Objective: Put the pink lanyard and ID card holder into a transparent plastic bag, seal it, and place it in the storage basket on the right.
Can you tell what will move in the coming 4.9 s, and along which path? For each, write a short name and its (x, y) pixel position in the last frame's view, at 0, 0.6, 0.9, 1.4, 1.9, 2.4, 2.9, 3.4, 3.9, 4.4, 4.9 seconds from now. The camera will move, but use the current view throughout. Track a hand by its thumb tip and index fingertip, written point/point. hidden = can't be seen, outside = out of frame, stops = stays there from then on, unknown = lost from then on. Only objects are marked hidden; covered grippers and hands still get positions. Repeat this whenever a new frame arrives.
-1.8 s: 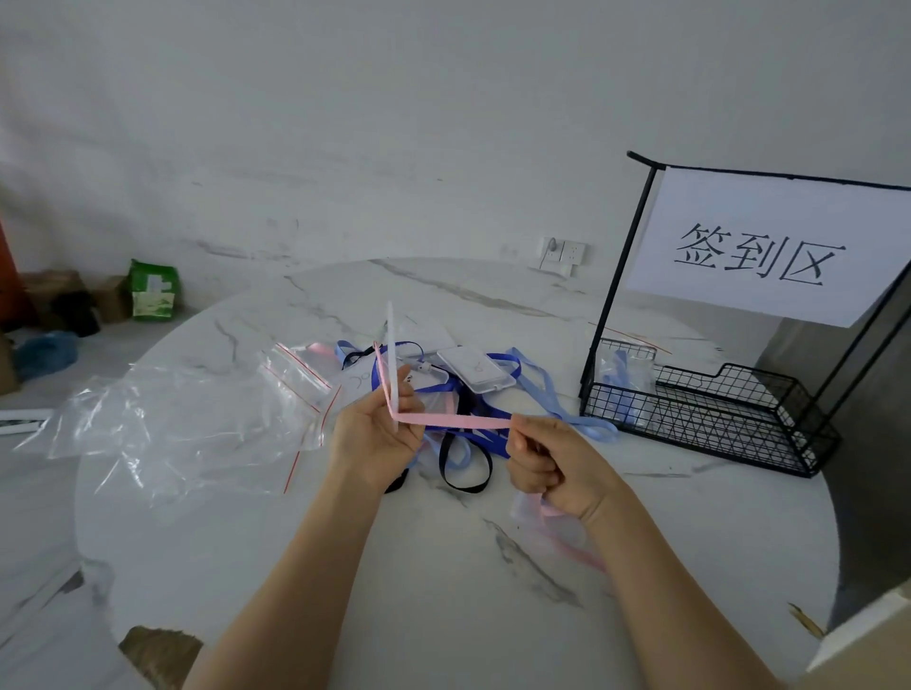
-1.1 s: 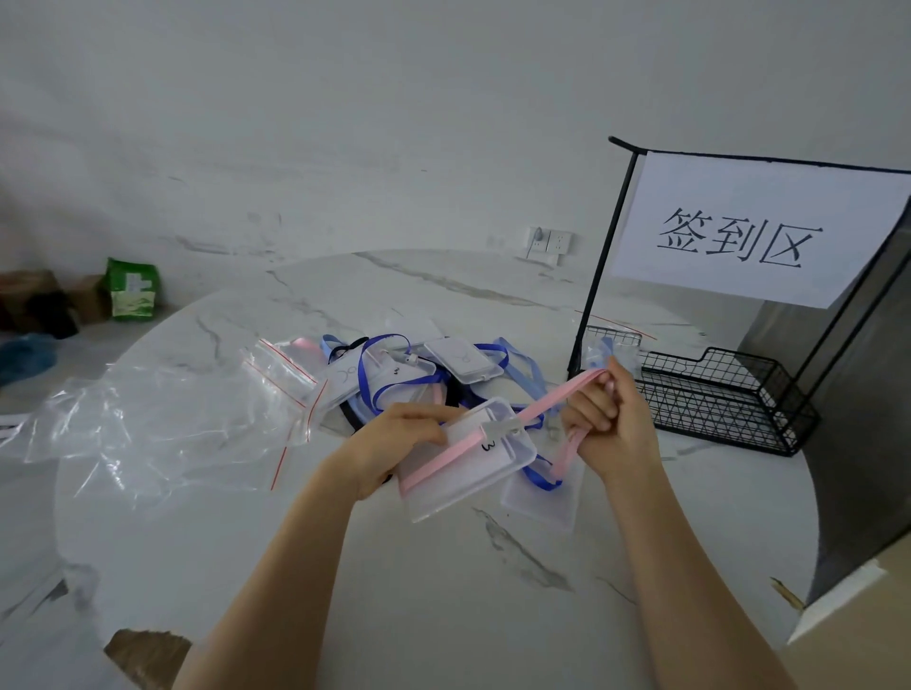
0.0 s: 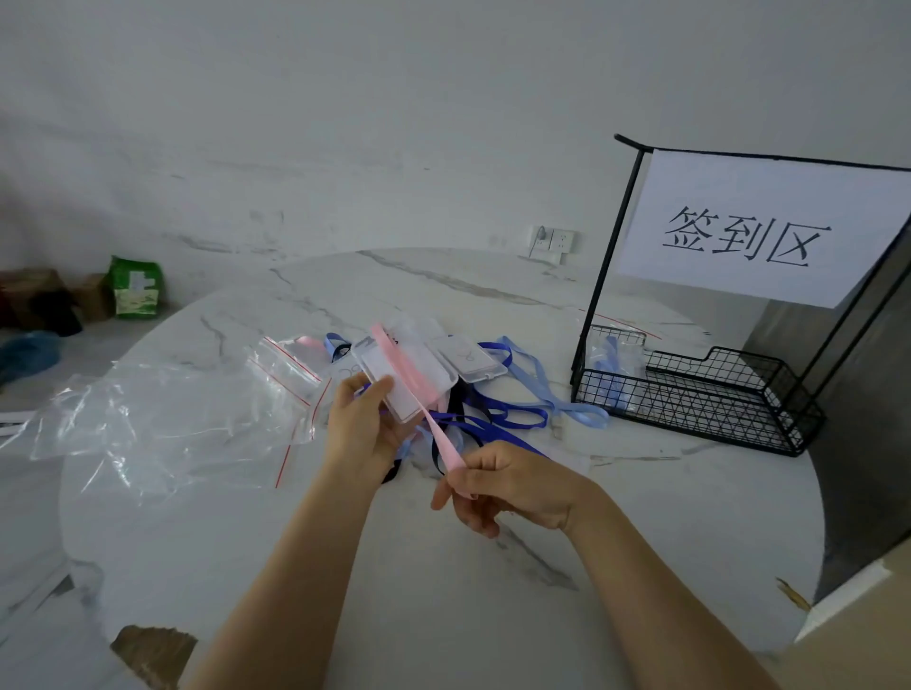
ID card holder with pink lanyard: (404, 370) (449, 403) (463, 411) (458, 412) (463, 432) (518, 384) (510, 387) (514, 381) (553, 365) (547, 371) (554, 364)
clear zip bag with red seal: hidden hidden hidden hidden hidden (230, 420) (240, 414) (289, 345) (443, 379) (476, 411) (481, 401)
left hand: (390, 380)/(384, 382) (428, 404)/(443, 393) (431, 430)/(451, 429) (443, 421)/(484, 449) (441, 429)/(481, 469) (369, 376)/(381, 389) (294, 412)/(287, 410) (293, 334)/(295, 331) (473, 416)/(497, 407) (483, 432)/(509, 436) (483, 420)/(487, 402)
right hand: (442, 473)/(435, 502) (475, 415)/(478, 422) (476, 412)/(480, 411) (472, 411)/(496, 396) (471, 435)/(477, 395) (521, 394)/(528, 373) (513, 395)/(516, 363) (519, 392)/(523, 368) (552, 381)/(553, 369) (546, 382)/(546, 352) (556, 371)/(565, 348)

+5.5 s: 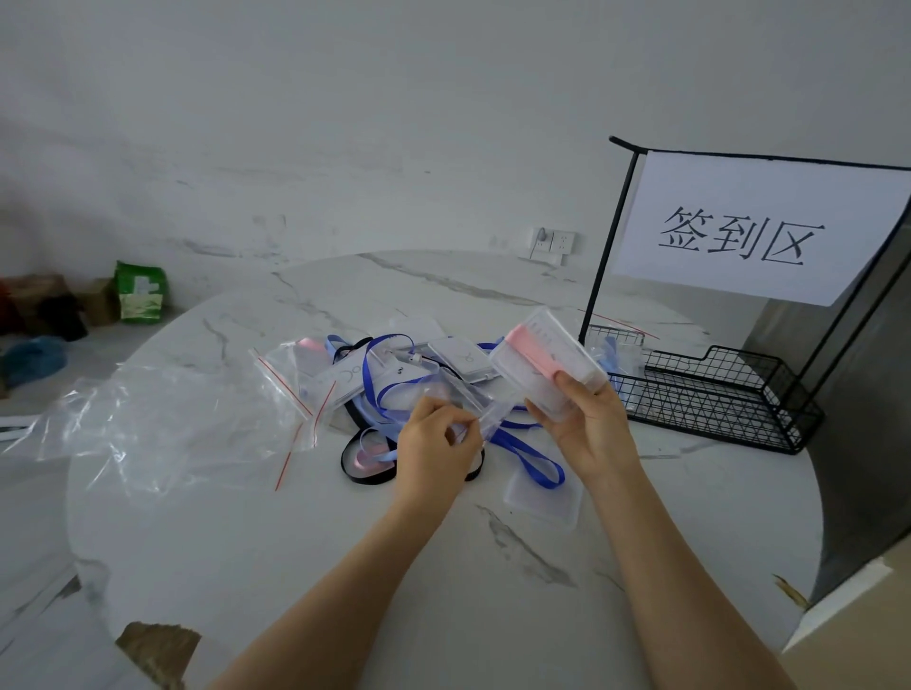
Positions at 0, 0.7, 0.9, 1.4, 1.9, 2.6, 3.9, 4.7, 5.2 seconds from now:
ID card holder with pink lanyard: (547, 364) (505, 387) (501, 388) (542, 363) (503, 406) (493, 397) (490, 411) (454, 407) (452, 406)
clear zip bag with red seal: (458, 400) (460, 415) (435, 397) (406, 366) (411, 377) (444, 386) (479, 409) (457, 402) (452, 402)
left hand: (472, 418)/(470, 423) (473, 419)/(468, 434) (423, 394)/(423, 415) (396, 380)/(397, 406) (414, 395)/(416, 421) (495, 438)/(486, 444) (483, 434)/(469, 402) (470, 406)/(473, 380) (459, 392)/(465, 381)
right hand: (560, 381)/(554, 347) (511, 389)/(519, 362) (508, 391)/(515, 362) (547, 373)/(556, 353) (515, 396)/(522, 384) (507, 388)/(522, 368) (483, 411)/(505, 360) (496, 393)/(490, 386) (494, 396)/(489, 385)

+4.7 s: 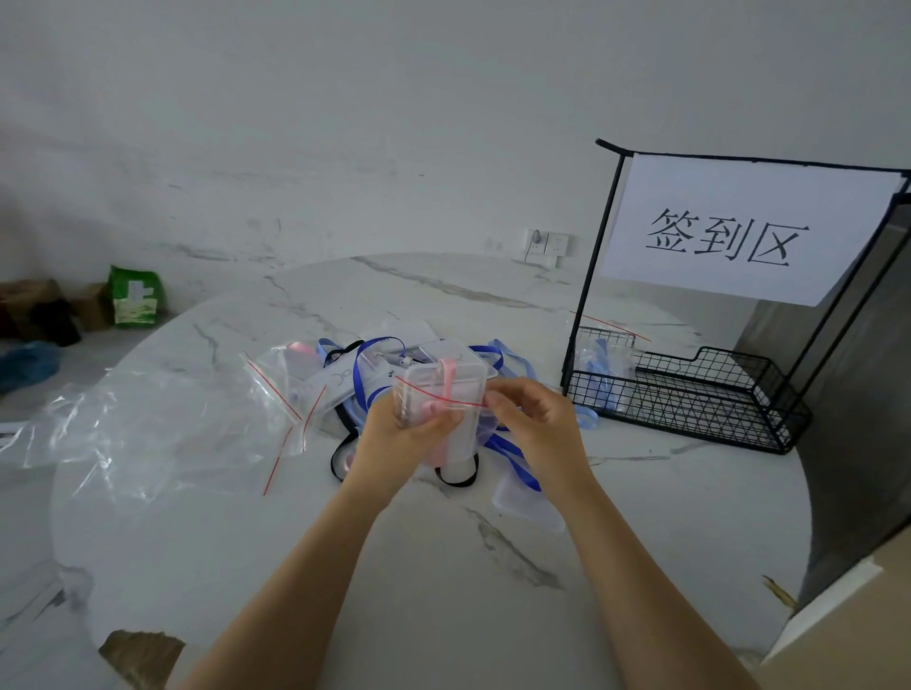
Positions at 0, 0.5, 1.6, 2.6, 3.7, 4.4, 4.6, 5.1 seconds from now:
ID card holder with pink lanyard: (441, 410) (439, 409) (475, 448) (444, 484) (450, 490) (456, 497) stops
clear zip bag with red seal: (443, 405) (437, 405) (483, 426) (450, 462) (453, 468) (458, 473) (458, 475) (462, 479)
left hand: (457, 409)/(460, 382) (446, 395)/(452, 384) (436, 354)/(457, 358) (417, 377)/(444, 386) (422, 381)/(450, 390) (432, 385)/(456, 392) (433, 384)/(457, 392) (444, 391)/(454, 396)
right hand: (484, 396)/(478, 389) (482, 399)/(476, 387) (496, 327)/(496, 325) (500, 383)/(494, 386) (497, 388)/(492, 392) (490, 393)/(487, 396) stops

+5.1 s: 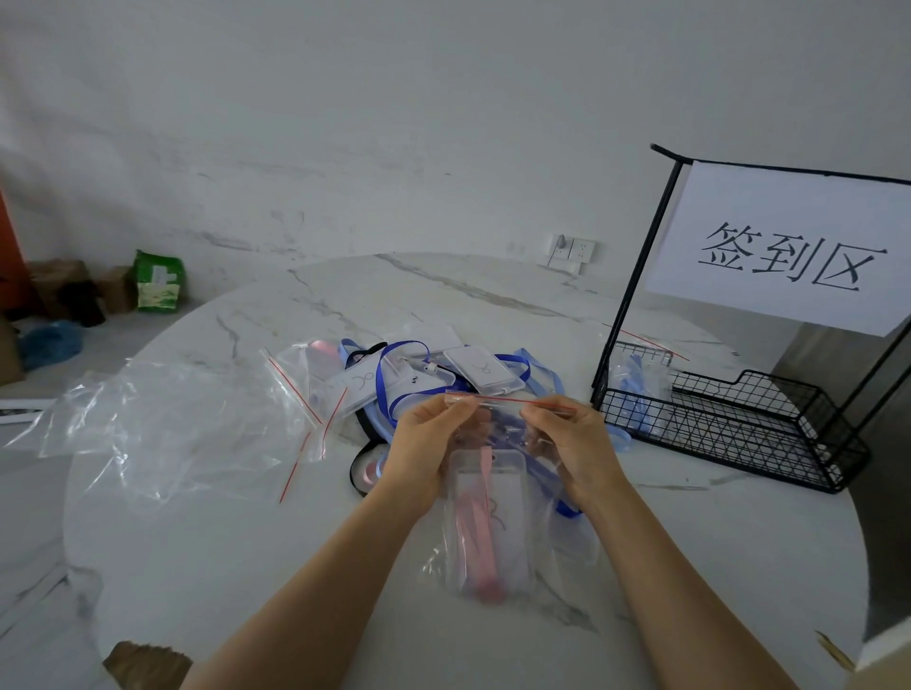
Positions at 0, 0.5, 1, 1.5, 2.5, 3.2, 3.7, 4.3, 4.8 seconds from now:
ID card holder with pink lanyard: (487, 522) (487, 518) (484, 525) (482, 532) (483, 538) (481, 476) (603, 443) (755, 361) (649, 380)
clear zip bag with red seal: (488, 499) (489, 496) (486, 504) (486, 510) (487, 520) (476, 453) (588, 421) (742, 356) (659, 365)
left hand: (473, 403)/(485, 410) (464, 397)/(471, 400) (478, 409)/(485, 409) (485, 415)/(489, 412) (488, 426)/(494, 424) (425, 369)/(430, 380) (471, 424)/(457, 387) (474, 442)/(456, 404) (474, 441)/(455, 407)
right hand: (518, 410)/(517, 410) (518, 410)/(522, 409) (515, 412)/(515, 413) (508, 416)/(506, 418) (501, 425)/(500, 425) (475, 471)/(470, 425) (623, 451)/(577, 401) (763, 359)/(756, 363) (656, 372)/(671, 355)

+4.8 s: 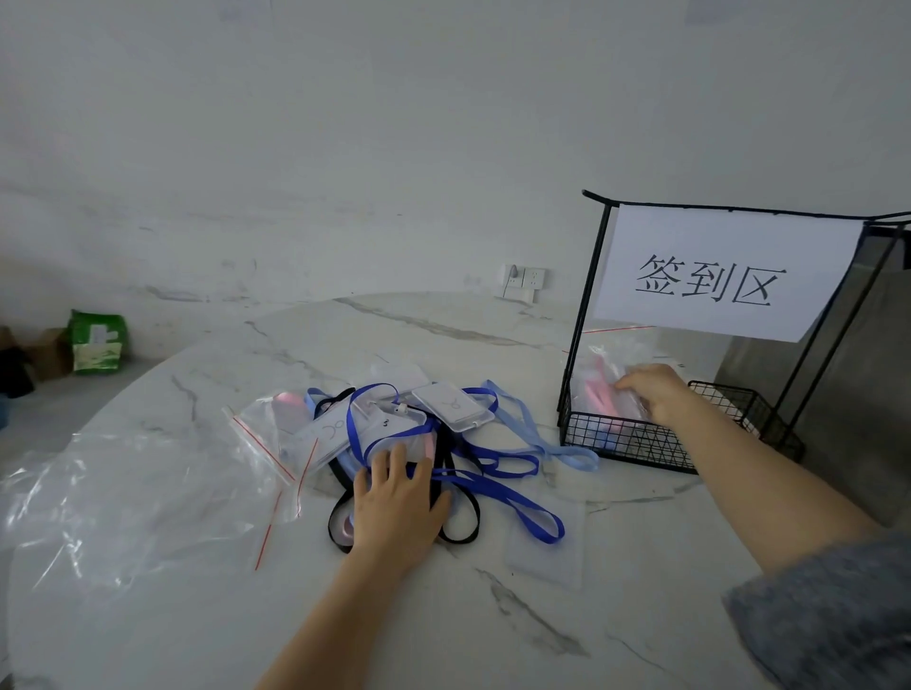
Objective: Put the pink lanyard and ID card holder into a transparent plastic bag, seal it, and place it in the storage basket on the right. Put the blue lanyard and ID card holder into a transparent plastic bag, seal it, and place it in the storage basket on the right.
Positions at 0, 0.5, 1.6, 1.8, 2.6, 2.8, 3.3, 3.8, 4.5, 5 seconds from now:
clear zip bag with red seal: (615, 386) (610, 390) (627, 417) stops
ID card holder with light blue lanyard: (547, 543) (547, 543) (546, 571) (580, 532) (742, 449) (711, 485) (534, 136) (356, 376) (426, 569) (398, 466)
left hand: (451, 479)/(429, 447) (451, 478)/(429, 446) (481, 487)/(474, 487) (475, 490)/(474, 504) (595, 378)/(620, 304) (548, 373)/(593, 352) (418, 177)/(411, 157) (348, 373)/(340, 349) (399, 454)/(433, 421) (371, 376)/(377, 407)
right hand: (613, 392)/(625, 374) (597, 398)/(613, 410) (533, 589)/(535, 471) (585, 545)/(556, 457) (639, 383)/(639, 371) (594, 399)/(607, 384) (539, 476)/(529, 485) (681, 495)/(660, 456) (461, 435)/(446, 407) (468, 408)/(471, 445)

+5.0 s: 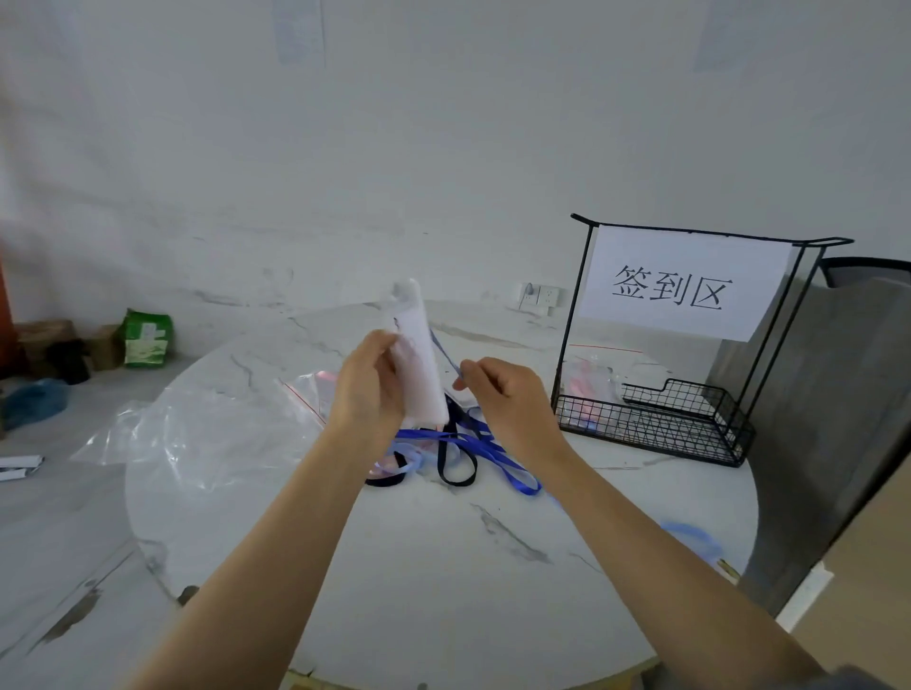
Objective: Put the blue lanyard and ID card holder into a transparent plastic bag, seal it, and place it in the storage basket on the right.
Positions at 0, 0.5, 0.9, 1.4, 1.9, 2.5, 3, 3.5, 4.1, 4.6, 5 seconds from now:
ID card holder with light blue lanyard: (417, 359) (375, 337) (405, 375) (446, 407) (467, 454) (386, 409) (383, 414) (439, 437) (447, 459) (465, 438) (465, 438)
left hand: (400, 337)/(403, 353) (359, 338)/(348, 335) (389, 376)/(386, 364) (433, 413)/(433, 395) (454, 440)/(461, 428) (396, 400)/(396, 393) (367, 412)/(367, 400) (422, 421)/(431, 409) (420, 414)/(426, 438) (372, 404)/(378, 424) (276, 445)/(267, 437)
right hand: (467, 362)/(469, 394) (455, 456)/(468, 499) (463, 450)/(486, 492) (524, 332)/(519, 385) (554, 305)/(526, 310) (480, 437)/(495, 460) (422, 481)/(445, 495) (447, 409)/(456, 404) (455, 439)/(443, 407) (486, 428)/(488, 413) (484, 426)/(486, 411)

